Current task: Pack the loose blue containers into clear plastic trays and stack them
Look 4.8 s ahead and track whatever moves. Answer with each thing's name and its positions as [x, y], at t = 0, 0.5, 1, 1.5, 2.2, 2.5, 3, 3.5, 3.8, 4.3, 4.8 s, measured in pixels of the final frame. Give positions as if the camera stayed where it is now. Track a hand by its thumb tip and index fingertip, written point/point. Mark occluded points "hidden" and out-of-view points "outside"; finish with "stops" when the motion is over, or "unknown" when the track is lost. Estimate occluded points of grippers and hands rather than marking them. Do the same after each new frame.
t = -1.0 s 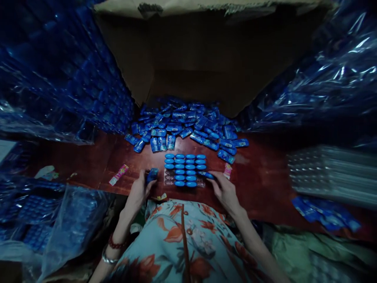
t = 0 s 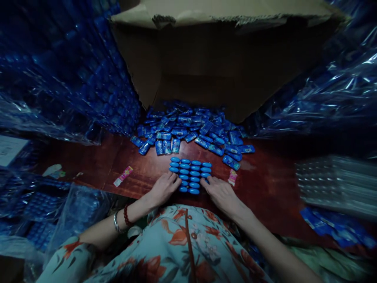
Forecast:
small blue container: [159, 148] [159, 148] [155, 154] [164, 180] [172, 180] stops
small blue container: [231, 163] [230, 161] [231, 178] [207, 189] [205, 183] stops
small blue container: [167, 147] [167, 147] [167, 147] [167, 147] [167, 147] [167, 147] [169, 145] [150, 164] [154, 179] [169, 188] [170, 185]
small blue container: hidden hidden hidden hidden hidden [217, 150] [216, 159] [212, 187] [209, 188] [216, 191] [214, 193]
left hand: [174, 186]/[178, 182] [160, 159]/[161, 152] [158, 156]/[158, 150] [164, 182]/[164, 178] [169, 186]/[174, 183] [167, 185]/[175, 178] [171, 148]/[169, 138] [152, 165]/[146, 157] [154, 179]/[147, 173] [162, 192]/[169, 185] [167, 191]/[175, 185]
right hand: [210, 187]/[202, 183] [226, 170]/[225, 162] [225, 180]/[227, 174] [215, 195]/[206, 186] [214, 188]/[201, 181] [224, 168]/[218, 159] [219, 161]/[217, 156] [217, 191]/[213, 186] [215, 195]/[211, 188] [217, 194]/[221, 190] [219, 197]/[217, 189]

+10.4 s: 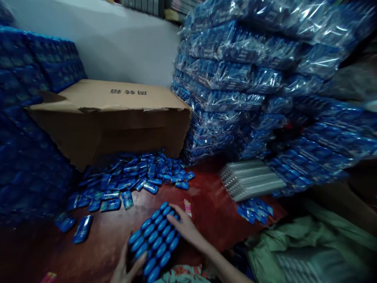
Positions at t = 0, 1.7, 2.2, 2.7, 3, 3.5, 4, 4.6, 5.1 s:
clear tray of blue containers: [155, 241] [202, 198] [204, 193] [206, 187] stops
stack of empty clear trays: [250, 179] [250, 179] [250, 179] [249, 181] [248, 180] [259, 180] [250, 173] [260, 173] [259, 180]
bunch of flat blue labels: [255, 211] [257, 211] [264, 207] stops
left hand: [144, 250]/[133, 232] [198, 198]/[188, 189] unknown
right hand: [168, 213]/[166, 204] [250, 210]/[253, 203] [271, 206]/[271, 197] [272, 183]/[282, 182] [261, 188]/[274, 189] [258, 198]/[266, 200] [248, 191]/[251, 184] [278, 208]/[286, 207] [270, 203]/[277, 204]

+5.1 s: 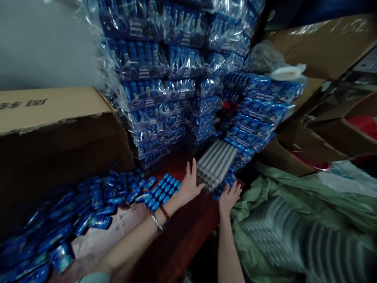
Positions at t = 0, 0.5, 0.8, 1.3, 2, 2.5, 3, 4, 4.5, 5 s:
clear tray of blue containers: [163, 193] [166, 195] [171, 175] [179, 162] [177, 168] [172, 183] [172, 172] stops
left hand: [203, 184]/[195, 160] [151, 224]/[147, 209] [161, 208]/[159, 195] [152, 222]/[153, 211] [153, 226]/[155, 216] [173, 207]/[175, 189] [173, 187]/[177, 174] [193, 197]/[192, 179] [202, 212]/[197, 191] [202, 216]/[198, 195]
right hand: [228, 183]/[234, 180] [165, 229]/[161, 215] [168, 194]/[162, 184] [175, 174]/[172, 165] [179, 180]/[174, 175] [188, 189]/[186, 183] [183, 185]/[187, 176] [244, 177]/[240, 172] [231, 176]/[223, 175] [220, 179]/[221, 175]

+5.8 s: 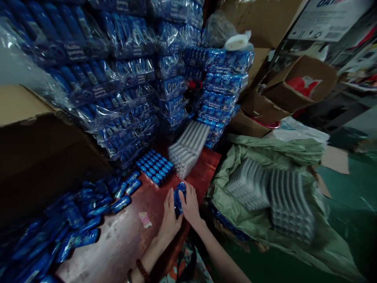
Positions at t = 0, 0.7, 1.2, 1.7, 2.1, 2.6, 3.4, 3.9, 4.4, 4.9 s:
clear tray of blue containers: [155, 167] [155, 167] [155, 167] [154, 166] [162, 158] [167, 148] [166, 150] [166, 150] [168, 148] [165, 155]
stack of empty clear trays: [188, 148] [191, 145] [206, 153] [206, 153] [206, 154] [205, 148] [205, 154] stops
left hand: [181, 210]/[173, 189] [191, 169]/[178, 158] [208, 181]/[192, 163] [157, 175]/[142, 171] [167, 164]/[151, 158] [167, 157]/[156, 151] [138, 234]/[135, 219] [129, 262]/[127, 246] [128, 275]/[129, 256] outside/[114, 261]
right hand: [183, 191]/[183, 181] [197, 120]/[199, 123] [218, 125]/[219, 128] [205, 171]/[201, 167] [194, 167]/[199, 157] [192, 159]/[196, 153] [193, 172]/[195, 163] [172, 197]/[172, 183] [169, 141]/[174, 140] [166, 146]/[174, 145]

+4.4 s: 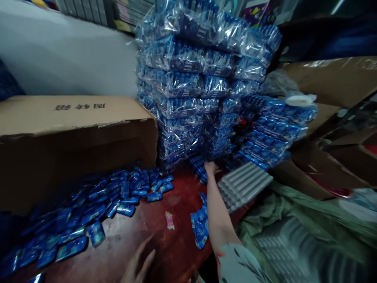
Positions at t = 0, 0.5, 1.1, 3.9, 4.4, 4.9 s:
clear tray of blue containers: [202, 167] [197, 171] [195, 171] [199, 170] stops
left hand: [150, 258]/[151, 244] [138, 256]/[139, 241] [121, 255]/[122, 242] unknown
right hand: [206, 161]/[210, 162] [201, 164]/[207, 166] [195, 167]/[198, 164] [233, 204]/[235, 191] [232, 208]/[231, 194] [230, 204]/[227, 202]

